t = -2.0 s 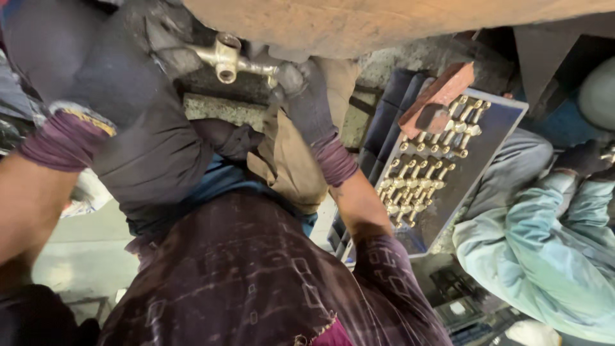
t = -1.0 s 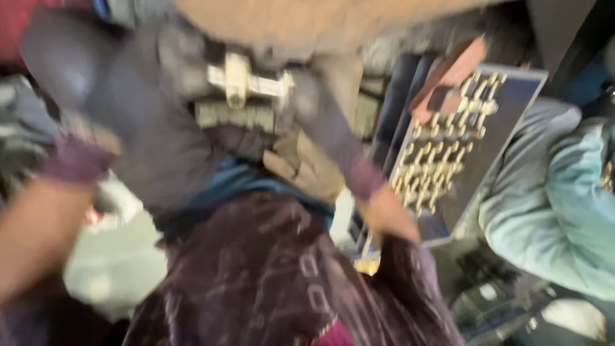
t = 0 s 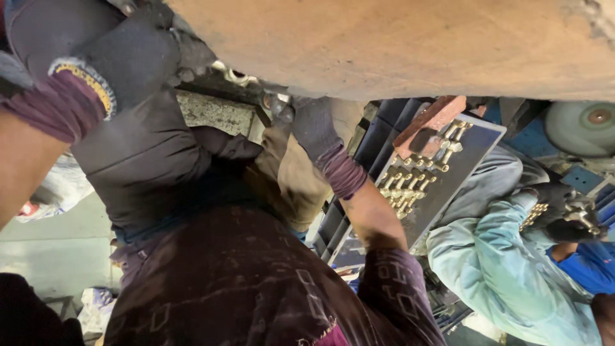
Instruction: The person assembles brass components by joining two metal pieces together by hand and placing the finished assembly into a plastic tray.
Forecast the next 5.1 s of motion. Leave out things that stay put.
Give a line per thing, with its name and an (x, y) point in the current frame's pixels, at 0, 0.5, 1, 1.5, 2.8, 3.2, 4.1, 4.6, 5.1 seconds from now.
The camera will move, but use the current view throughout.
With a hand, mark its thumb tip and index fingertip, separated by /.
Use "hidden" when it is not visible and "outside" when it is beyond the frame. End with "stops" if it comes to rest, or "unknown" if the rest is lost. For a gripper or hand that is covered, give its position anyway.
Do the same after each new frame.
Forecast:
cross-shaped brass faucet body: (237, 76) (249, 77) (284, 229) (263, 187) (217, 88) (225, 73) (233, 84) (217, 82) (265, 134)
left hand: (164, 61)/(174, 58) (211, 67)/(218, 72) (251, 262)/(274, 245) (234, 203)/(232, 187) (157, 77)/(162, 63) (176, 90)/(181, 74) (175, 68)/(174, 45) (186, 73)/(188, 52) (247, 175)/(240, 154)
right hand: (288, 108)/(284, 89) (295, 96)/(279, 98) (314, 203)/(302, 207) (298, 182)/(310, 165) (271, 106)/(265, 100) (271, 106)/(271, 103) (283, 114)/(290, 102) (271, 112)/(267, 104) (295, 141)/(288, 125)

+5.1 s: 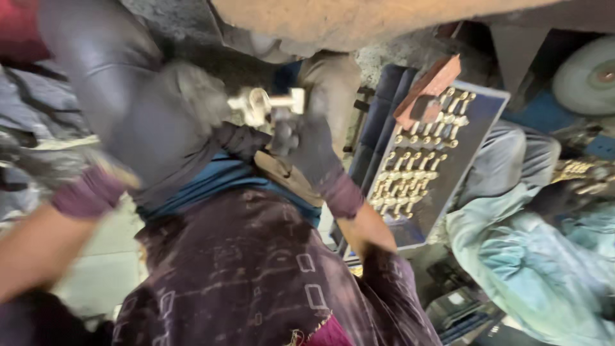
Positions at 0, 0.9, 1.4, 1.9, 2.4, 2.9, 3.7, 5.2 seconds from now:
cross-shaped brass faucet body: (257, 105) (323, 210) (305, 180) (292, 124) (264, 81) (263, 79) (258, 76) (316, 132)
left hand: (239, 140)/(231, 122) (320, 148)/(324, 133) (298, 145)/(293, 137) (238, 100)/(240, 92) (214, 74)/(211, 59) (208, 86)/(209, 72) (206, 85)/(207, 77) (274, 117)/(283, 94)
right hand: (290, 113)/(282, 100) (332, 227)/(315, 193) (310, 217)/(332, 193) (315, 142)/(316, 135) (291, 93)/(289, 77) (292, 78)/(290, 72) (281, 74)/(283, 81) (325, 153)/(333, 148)

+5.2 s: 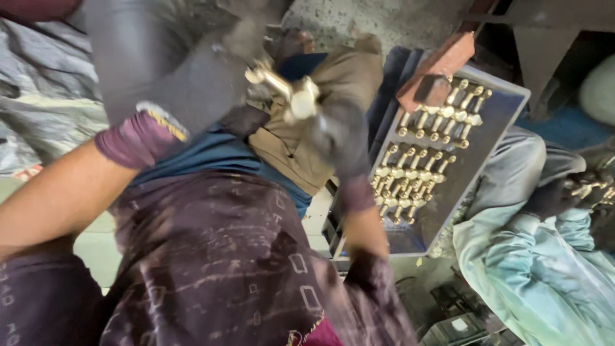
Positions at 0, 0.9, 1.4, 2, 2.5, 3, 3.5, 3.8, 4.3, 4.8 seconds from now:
cross-shaped brass faucet body: (301, 99) (257, 25) (259, 20) (326, 176) (361, 210) (315, 116) (298, 19) (286, 38) (280, 37) (281, 19)
left hand: (252, 76)/(264, 48) (196, 15)/outside (193, 7)/outside (302, 106)/(331, 76) (388, 158)/(402, 152) (262, 53)/(278, 57) (246, 25)/(242, 7) (229, 27)/(229, 22) (230, 39)/(223, 0) (219, 6)/outside
right hand: (310, 126)/(319, 119) (299, 41)/(299, 22) (316, 41)/(309, 25) (303, 206)/(323, 195) (323, 224)/(354, 219) (322, 139)/(333, 130) (321, 48)/(324, 32) (313, 52)/(320, 37) (336, 24)/(314, 32) (319, 11)/(314, 23)

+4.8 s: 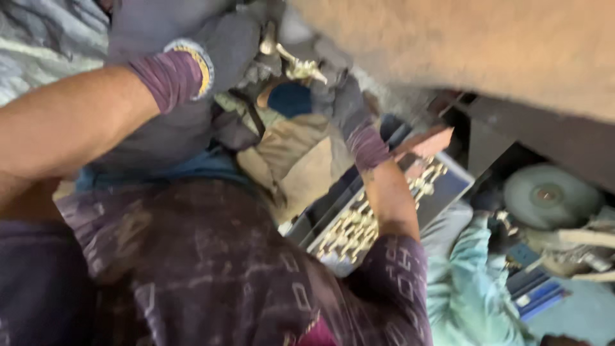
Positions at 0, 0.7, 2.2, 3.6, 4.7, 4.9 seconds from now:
cross-shaped brass faucet body: (301, 68) (302, 87) (312, 210) (337, 161) (326, 100) (347, 105)
left hand: (254, 42)/(261, 38) (277, 44)/(284, 40) (289, 150)/(305, 133) (322, 125)/(316, 115) (308, 53)/(300, 46) (327, 69)/(324, 58)
right hand: (332, 70)/(325, 78) (315, 99)/(318, 90) (291, 246)/(314, 221) (337, 179)/(351, 179) (346, 110)/(351, 101) (347, 117)/(364, 114)

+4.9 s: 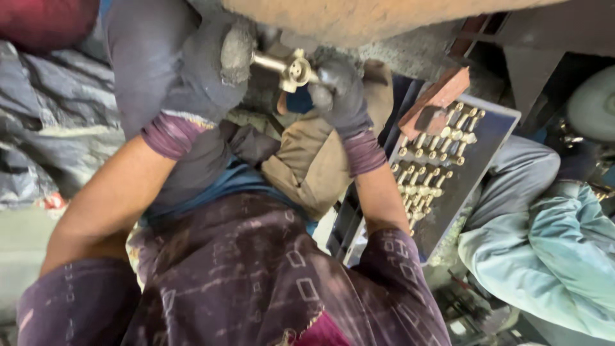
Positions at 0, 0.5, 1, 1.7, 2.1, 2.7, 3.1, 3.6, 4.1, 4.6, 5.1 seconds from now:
cross-shaped brass faucet body: (295, 71) (269, 74) (279, 57) (286, 77) (274, 70) (300, 140) (335, 235) (360, 235) (311, 146) (286, 78) (272, 75)
left hand: (243, 39)/(241, 30) (225, 64)/(224, 53) (231, 39)/(237, 39) (230, 73)/(228, 71) (225, 83)/(226, 69) (243, 95)/(242, 68) (337, 179)/(357, 154) (365, 212)/(368, 199) (257, 110)/(269, 107) (234, 72)/(233, 57) (229, 67)/(228, 59)
right hand: (312, 86)/(322, 74) (305, 74)/(302, 73) (308, 77)/(304, 70) (311, 88)/(316, 77) (316, 80)/(307, 82) (316, 181)/(326, 160) (305, 258)/(327, 240) (362, 246)/(359, 237) (322, 158)/(332, 152) (303, 91)/(311, 79) (303, 75)/(299, 69)

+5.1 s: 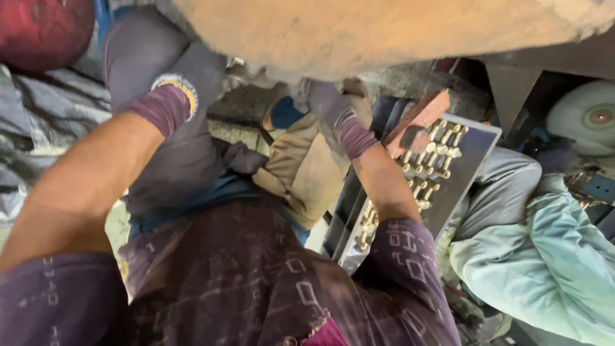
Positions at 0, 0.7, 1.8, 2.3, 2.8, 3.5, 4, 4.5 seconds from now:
cross-shaped brass faucet body: (264, 72) (285, 77) (296, 97) (282, 83) (284, 61) (279, 84) (277, 83) (307, 199)
left hand: (220, 61)/(218, 52) (235, 39)/(229, 21) (239, 69)/(238, 48) (228, 72)/(227, 66) (229, 64)/(228, 47) (225, 78)/(228, 67) (224, 74)/(227, 59) (287, 142)/(305, 122)
right hand: (296, 74)/(293, 67) (298, 93)/(309, 81) (309, 124)/(321, 114) (308, 92)/(316, 80) (320, 65)/(312, 63) (310, 98)/(314, 78) (311, 68)/(302, 80) (291, 231)/(311, 220)

